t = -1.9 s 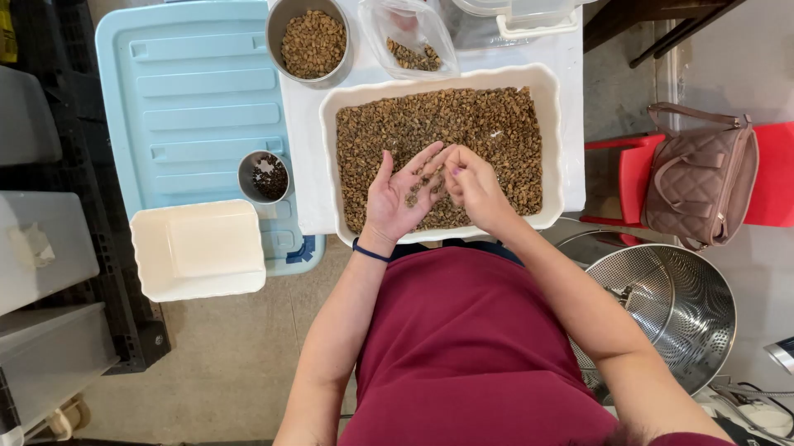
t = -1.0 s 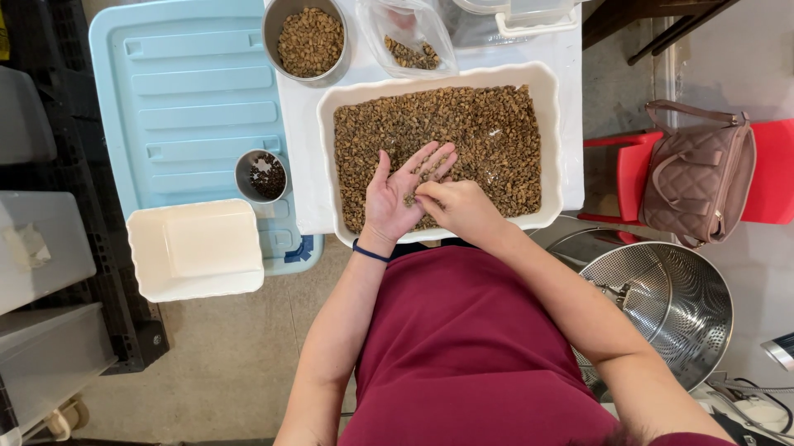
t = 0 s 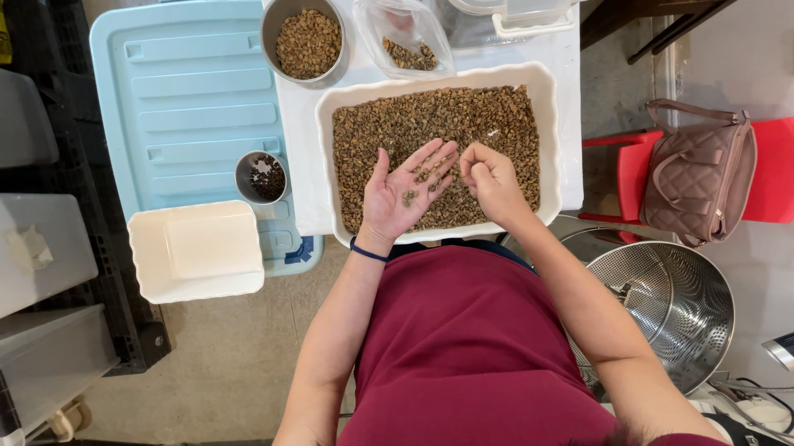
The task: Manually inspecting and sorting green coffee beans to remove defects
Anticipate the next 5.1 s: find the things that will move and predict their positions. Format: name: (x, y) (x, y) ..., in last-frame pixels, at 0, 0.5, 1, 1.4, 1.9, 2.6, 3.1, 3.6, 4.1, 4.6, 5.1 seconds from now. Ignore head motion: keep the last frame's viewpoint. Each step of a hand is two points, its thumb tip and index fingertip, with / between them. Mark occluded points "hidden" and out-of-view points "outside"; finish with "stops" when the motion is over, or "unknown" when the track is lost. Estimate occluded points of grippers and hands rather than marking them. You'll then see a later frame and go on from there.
small bunch of green coffee beans: (419, 185) (419, 189) (415, 188) (417, 190) (419, 191) (421, 192) (421, 194) (418, 196) (384, 186) hidden hidden
left hand: (376, 147)/(441, 139) (381, 151)/(440, 144) (376, 150)/(437, 144) (379, 152)/(442, 146) (381, 151)/(444, 145) (385, 151)/(447, 146) (387, 156)/(442, 153) (386, 159)/(437, 159) (370, 166)/(394, 161) (360, 161)/(373, 151) (404, 121)/(398, 104)
right hand: (473, 172)/(463, 177) (443, 178)/(434, 177) (472, 144)/(465, 159) (487, 160)/(475, 171) (448, 181)/(432, 174) (449, 180)/(439, 174) (447, 183)/(447, 181) (439, 186)/(440, 183) (365, 91)/(385, 111) (257, 10)/outside (444, 154)/(459, 121)

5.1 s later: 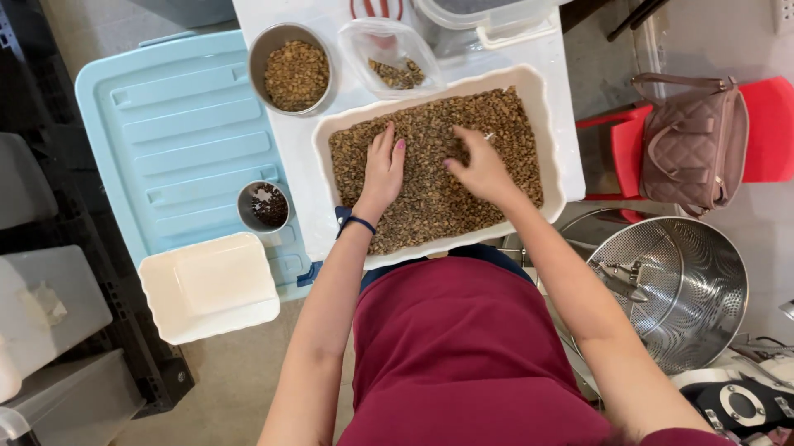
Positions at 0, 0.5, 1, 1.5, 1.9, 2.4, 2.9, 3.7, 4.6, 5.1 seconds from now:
large handful of green coffee beans: hidden (430, 168) (428, 178) stops
left hand: (400, 137)/(391, 120) (419, 146)/(430, 139) (403, 165)/(428, 154) (407, 167)/(434, 156) (406, 168)/(434, 157) (407, 169)/(434, 159) (406, 170)/(432, 159) (401, 168)/(428, 156) stops
right hand: (444, 164)/(453, 129) (445, 175)/(438, 153) (454, 171)/(443, 166) (444, 185)/(437, 184) (439, 190)/(435, 187) (437, 190)/(435, 190) (434, 193)/(435, 193) (455, 187)/(444, 187) (436, 205)/(431, 199) (423, 202)/(415, 196)

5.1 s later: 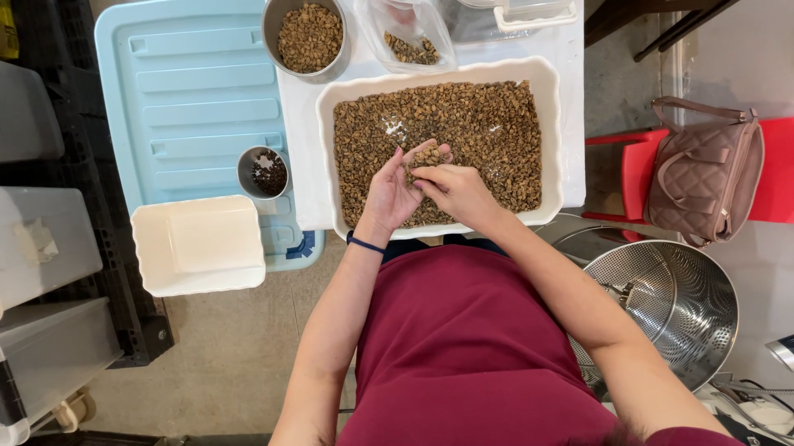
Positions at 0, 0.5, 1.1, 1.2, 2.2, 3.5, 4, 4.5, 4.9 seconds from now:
right hand: (419, 181)/(411, 173) (419, 180)/(414, 179) (423, 180)/(426, 178) (451, 168)/(446, 172) (466, 155)/(454, 164) (454, 163)/(441, 171) (415, 208)/(401, 188) (424, 205)/(408, 187) (448, 181)/(443, 176)

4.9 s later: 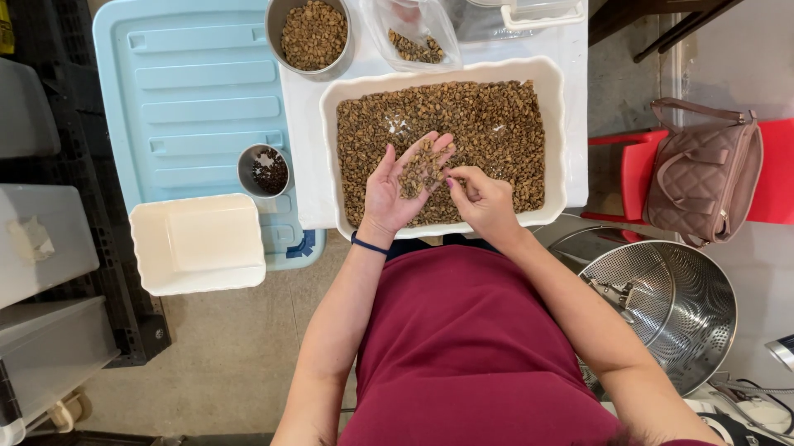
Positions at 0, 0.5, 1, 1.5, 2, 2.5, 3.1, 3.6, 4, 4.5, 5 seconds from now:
left hand: (389, 143)/(436, 133) (389, 143)/(437, 133) (392, 143)/(440, 135) (391, 141)/(440, 133) (392, 138)/(438, 129) (393, 136)/(438, 129) (394, 143)/(438, 136) (394, 142)/(440, 134) (395, 144)/(439, 139) (402, 146)/(446, 144) (406, 148)/(443, 147)
right hand: (451, 181)/(447, 176) (444, 184)/(441, 181) (434, 179)/(426, 174) (428, 189)/(418, 184) (434, 186)/(431, 182) (457, 164)/(446, 163) (441, 172)/(435, 173) (442, 171)/(429, 167) (441, 172)/(429, 168) (457, 164)/(446, 174) (431, 163)/(431, 163)

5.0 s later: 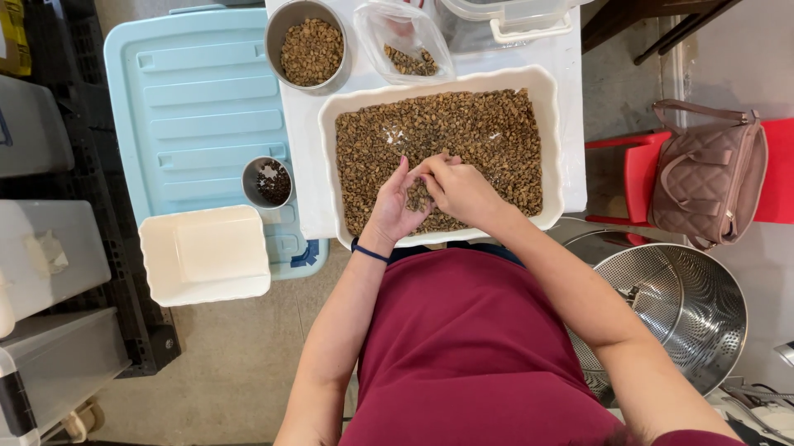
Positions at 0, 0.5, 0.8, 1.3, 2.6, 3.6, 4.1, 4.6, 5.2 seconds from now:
large handful of green coffee beans: (418, 193) (419, 174) (414, 180) stops
left hand: (402, 158)/(438, 157) (387, 141)/(439, 135) (384, 146)/(437, 137) (382, 148)/(437, 138) (391, 146)/(444, 139) (390, 146)/(442, 139) (389, 147)/(440, 138) (386, 149)/(438, 140) (392, 147)/(444, 141)
right hand: (426, 173)/(426, 173) (450, 170)/(436, 183) (423, 200)/(411, 171) (425, 212)/(410, 183) (425, 184)/(420, 182) (417, 195)/(414, 189) (422, 186)/(418, 188) (438, 171)/(439, 179) (416, 195)/(408, 193)

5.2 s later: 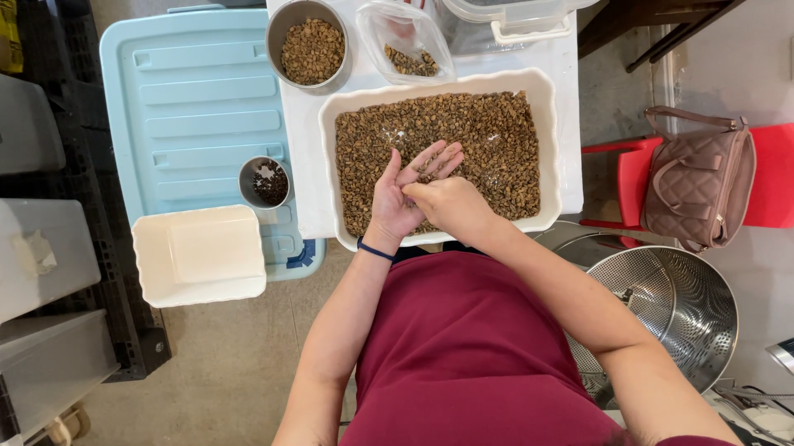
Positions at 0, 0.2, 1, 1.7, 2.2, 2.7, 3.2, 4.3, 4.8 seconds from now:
left hand: (393, 147)/(445, 142) (392, 147)/(445, 143) (381, 143)/(440, 132) stops
right hand: (417, 195)/(408, 193) (411, 194)/(408, 191) (435, 205)/(420, 179) (433, 199)/(417, 179) (422, 214)/(406, 197) (421, 220)/(404, 207) (427, 217)/(412, 196) (433, 199)/(419, 183) (425, 212)/(414, 190)

